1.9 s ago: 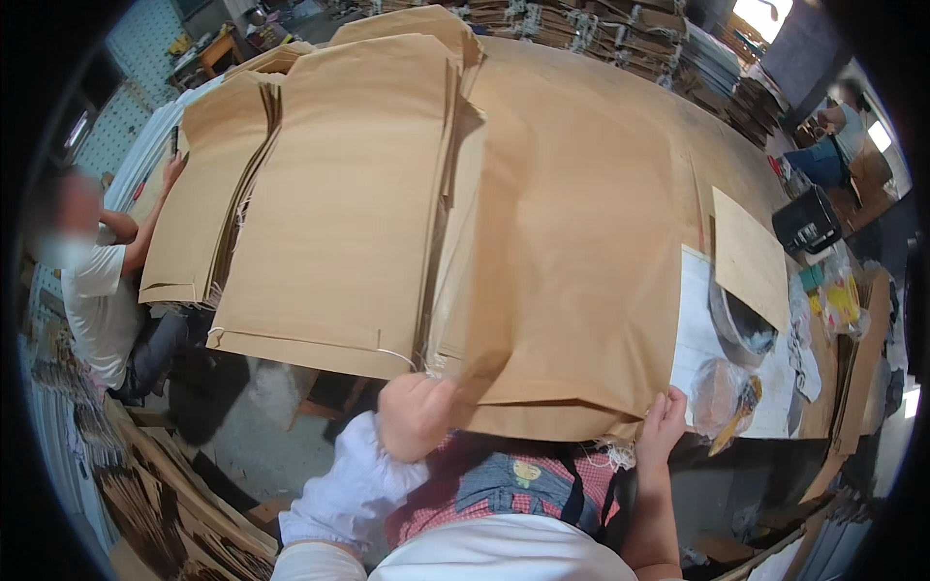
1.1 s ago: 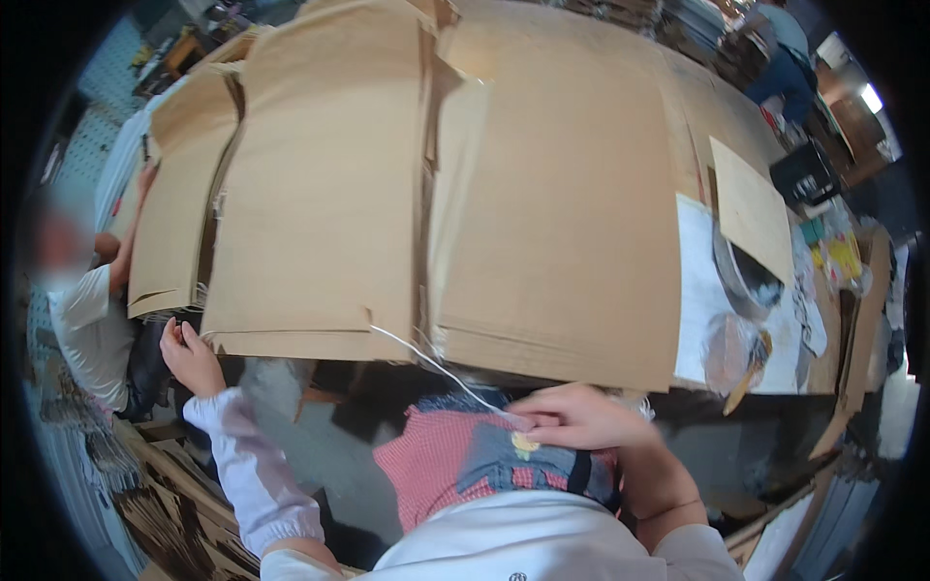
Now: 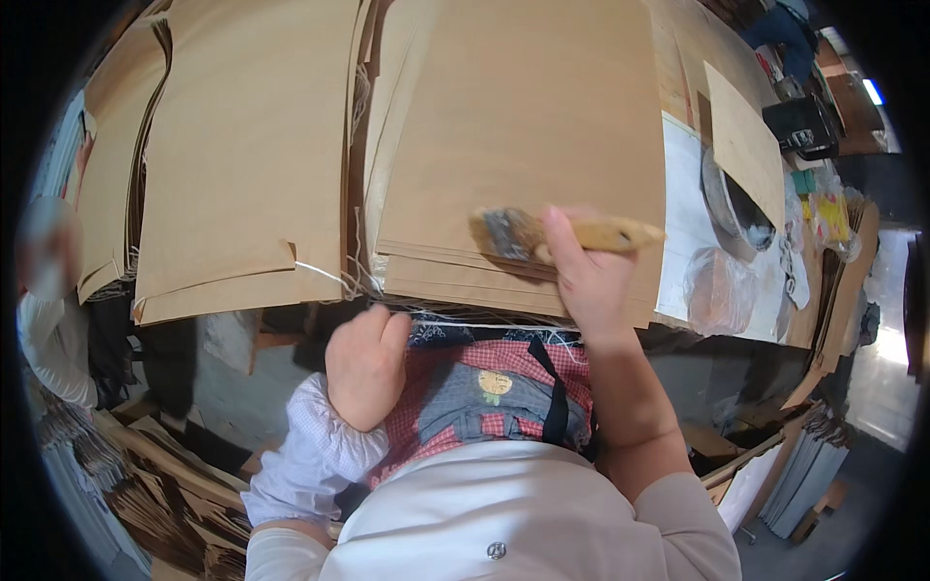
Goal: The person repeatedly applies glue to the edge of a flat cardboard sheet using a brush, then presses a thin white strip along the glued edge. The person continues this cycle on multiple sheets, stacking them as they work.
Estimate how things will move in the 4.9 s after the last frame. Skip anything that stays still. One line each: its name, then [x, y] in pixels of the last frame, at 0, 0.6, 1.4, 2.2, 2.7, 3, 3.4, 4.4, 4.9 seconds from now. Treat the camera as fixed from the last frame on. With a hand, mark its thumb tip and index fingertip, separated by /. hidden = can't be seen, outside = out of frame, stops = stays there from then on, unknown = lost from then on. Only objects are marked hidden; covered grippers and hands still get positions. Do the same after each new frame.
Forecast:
brown paper sheet: [530, 138] [530, 138] [530, 138] [530, 138] [548, 128] [550, 121] [540, 111] [544, 99] [542, 121]
wooden-handled glue brush: [564, 234] [639, 245] [736, 308] stops
white string: [450, 318] [463, 296] [519, 374] [543, 238] [553, 241] [555, 242] hidden hidden [637, 332]
left hand: [396, 334]/[398, 333] [410, 276]/[417, 256] [455, 389]/[454, 385] [402, 218]/[400, 214] [413, 221]/[421, 212] [416, 238]/[440, 224] [421, 216]/[413, 206] [435, 238]/[398, 181] [387, 282]/[377, 293]
right hand: [548, 214]/[543, 218] [633, 227]/[641, 241] [584, 372]/[588, 346] [640, 263]/[642, 263] [637, 270]/[650, 256] [645, 256]/[663, 246] [613, 245]/[614, 241] [631, 246]/[644, 234] [649, 289]/[647, 272]

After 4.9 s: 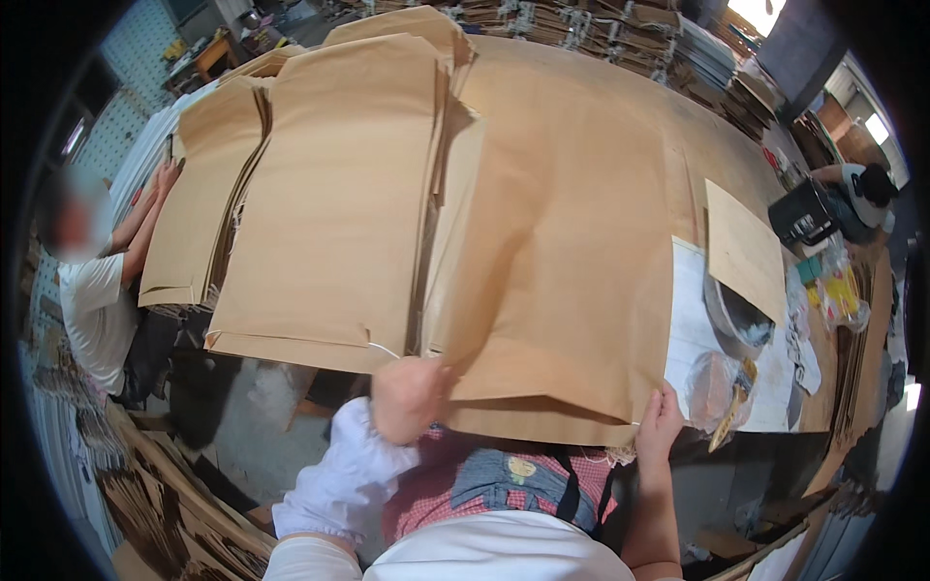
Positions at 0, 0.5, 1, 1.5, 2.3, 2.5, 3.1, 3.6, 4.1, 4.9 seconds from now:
brown paper sheet: [567, 254] [328, 208] [336, 206] stops
wooden-handled glue brush: [734, 399] [734, 399] [736, 395] [779, 339] [766, 364] [609, 371] [532, 348] [648, 361] [733, 398] [735, 401]
white string: [634, 423] [399, 354] [387, 356] stops
white string: hidden hidden hidden hidden hidden [493, 422] [497, 404] [482, 396] [537, 417] [563, 355]
left hand: [439, 370]/[430, 377] [204, 310]/[207, 323] [418, 364]/[410, 327] [439, 343]/[426, 306] [463, 417]/[466, 413] [463, 431]/[461, 428] [455, 388]/[460, 375] [451, 378]/[457, 362] [458, 413]/[456, 410] [461, 328]/[460, 324]
right hand: [653, 391]/[652, 377] [405, 327]/[401, 312] [719, 417]/[716, 401] [776, 334]/[776, 335] [772, 347]/[770, 352] [610, 376]/[614, 359] [530, 354]/[531, 342] [648, 358]/[653, 361] [714, 425]/[714, 407] [642, 377]/[644, 374]

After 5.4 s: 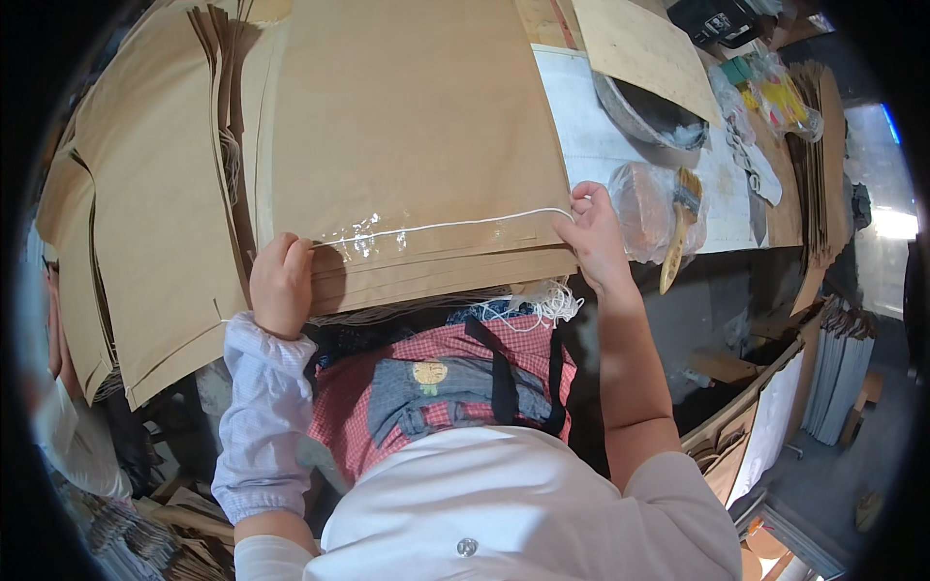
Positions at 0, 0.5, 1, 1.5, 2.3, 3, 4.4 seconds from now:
brown paper sheet: [414, 123] [406, 115] [404, 114] [410, 98] [364, 104] [176, 194] [155, 209]
wooden-handled glue brush: [680, 227] [680, 227] [680, 227] [680, 227] [680, 227] [680, 227] [430, 216]
white string: [439, 225] [412, 231] [545, 226] [531, 249] [499, 299] [269, 345] [230, 328]
left hand: [309, 257]/[308, 244] [321, 274]/[324, 243] [363, 255]/[344, 224] unknown
right hand: [546, 220]/[561, 212] [526, 222]/[522, 212] [455, 232]/[468, 185] [540, 204]/[566, 189] [543, 226]/[540, 205] [319, 381]/[302, 332] [409, 202]/[422, 213]

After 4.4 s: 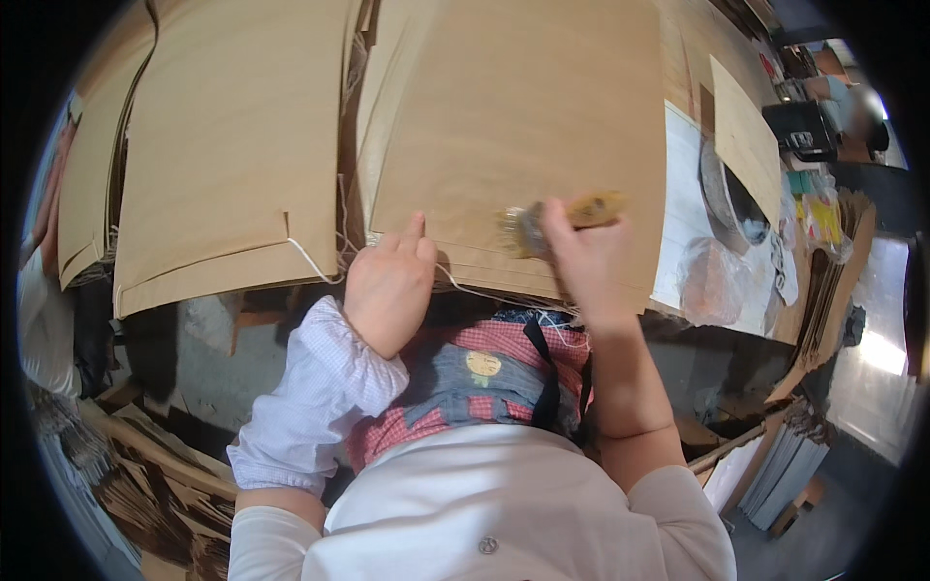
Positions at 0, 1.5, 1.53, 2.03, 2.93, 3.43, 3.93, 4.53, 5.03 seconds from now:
brown paper sheet: [530, 131] [530, 131] [530, 131] [544, 132] [537, 120] [549, 112] [549, 112] [230, 74] [243, 77]
wooden-handled glue brush: [559, 221] [741, 305] stops
white string: [472, 290] [565, 238] [553, 237] [558, 240] hidden hidden [666, 326] [386, 249] [334, 263]
left hand: [408, 272]/[416, 249] [412, 206]/[412, 201] [414, 206]/[412, 201] [408, 214]/[415, 202] [432, 205]/[422, 180] [447, 241]/[403, 171] [416, 248]/[410, 252] [119, 289]/[130, 293] [168, 267]/[159, 261]
right hand: [554, 201]/[554, 215] [644, 269]/[645, 261] [635, 264]/[637, 258] [632, 269]/[642, 258] [595, 236]/[613, 211] [623, 248]/[649, 241] [662, 290]/[664, 272] [395, 203]/[386, 180] [681, 316]/[678, 294]

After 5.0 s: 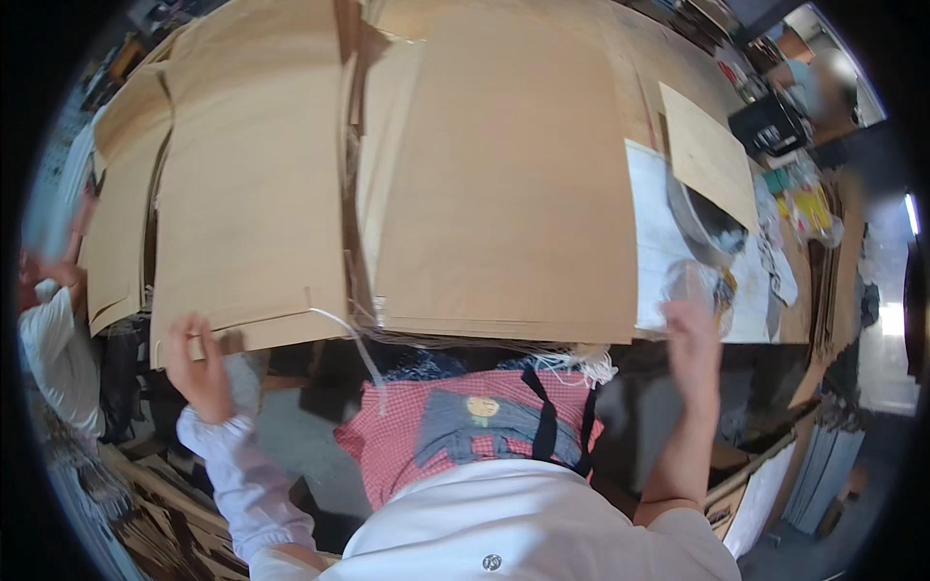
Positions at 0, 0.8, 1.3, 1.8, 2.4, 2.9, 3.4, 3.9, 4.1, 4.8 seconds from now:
wooden-handled glue brush: [722, 298] [754, 235] [728, 265] [501, 292] [616, 290] [736, 290] [715, 311] stops
white string: hidden hidden [489, 346] [479, 343] [490, 343] [512, 345] [501, 415] [538, 287] [536, 288] [525, 290]
left hand: [205, 323]/[196, 317] [426, 359]/[429, 354] [432, 351]/[433, 348] [424, 356]/[424, 343] [413, 357]/[419, 332] [418, 345]/[416, 340] [422, 400]/[425, 395] [407, 284]/[405, 278] [407, 282]/[407, 274] [434, 313]/[441, 281]
right hand: [664, 337]/[657, 317] [756, 220]/[751, 235] [742, 258]/[740, 262] [505, 300]/[504, 285] [608, 283]/[612, 284] [731, 296]/[734, 281] [555, 426]/[545, 422] [614, 296]/[620, 290] [620, 297]/[636, 286] [606, 305]/[608, 291]

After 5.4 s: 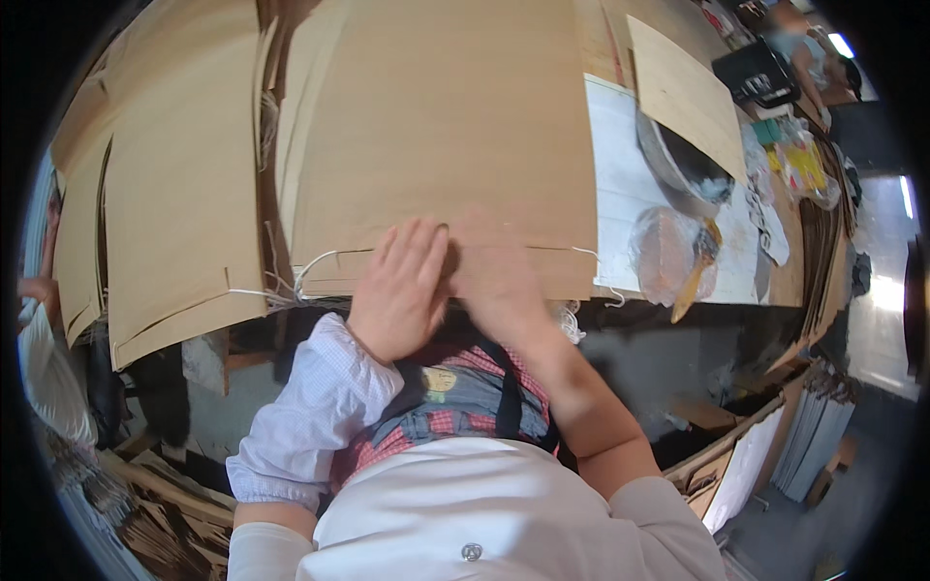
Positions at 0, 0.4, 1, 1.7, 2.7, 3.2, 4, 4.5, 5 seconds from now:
brown paper sheet: [450, 131] [457, 119] [468, 116] [171, 157] [181, 184] stops
wooden-handled glue brush: [697, 269] [697, 269] [697, 269] [697, 269] [667, 303] [480, 266] [581, 256] [533, 263] [725, 257]
white string: [593, 261] [599, 251] [448, 265] [255, 295] stops
white string: hidden hidden hidden hidden hidden [428, 341] [440, 311] [436, 310] [448, 307]
left hand: [432, 283]/[412, 227] [395, 282]/[330, 221] [361, 295]/[355, 303] [114, 305]/[119, 306] [392, 288]/[393, 272] [365, 358]/[371, 344] [353, 320]/[351, 312] [346, 320]/[346, 317] [347, 318]/[345, 319]
right hand: [471, 274]/[485, 220] [575, 240]/[601, 223] [611, 275]/[611, 259] [269, 272]/[269, 246] [682, 291]/[684, 294] [468, 254]/[468, 250] [540, 242]/[554, 246] [516, 252]/[518, 258] [703, 254]/[708, 239]

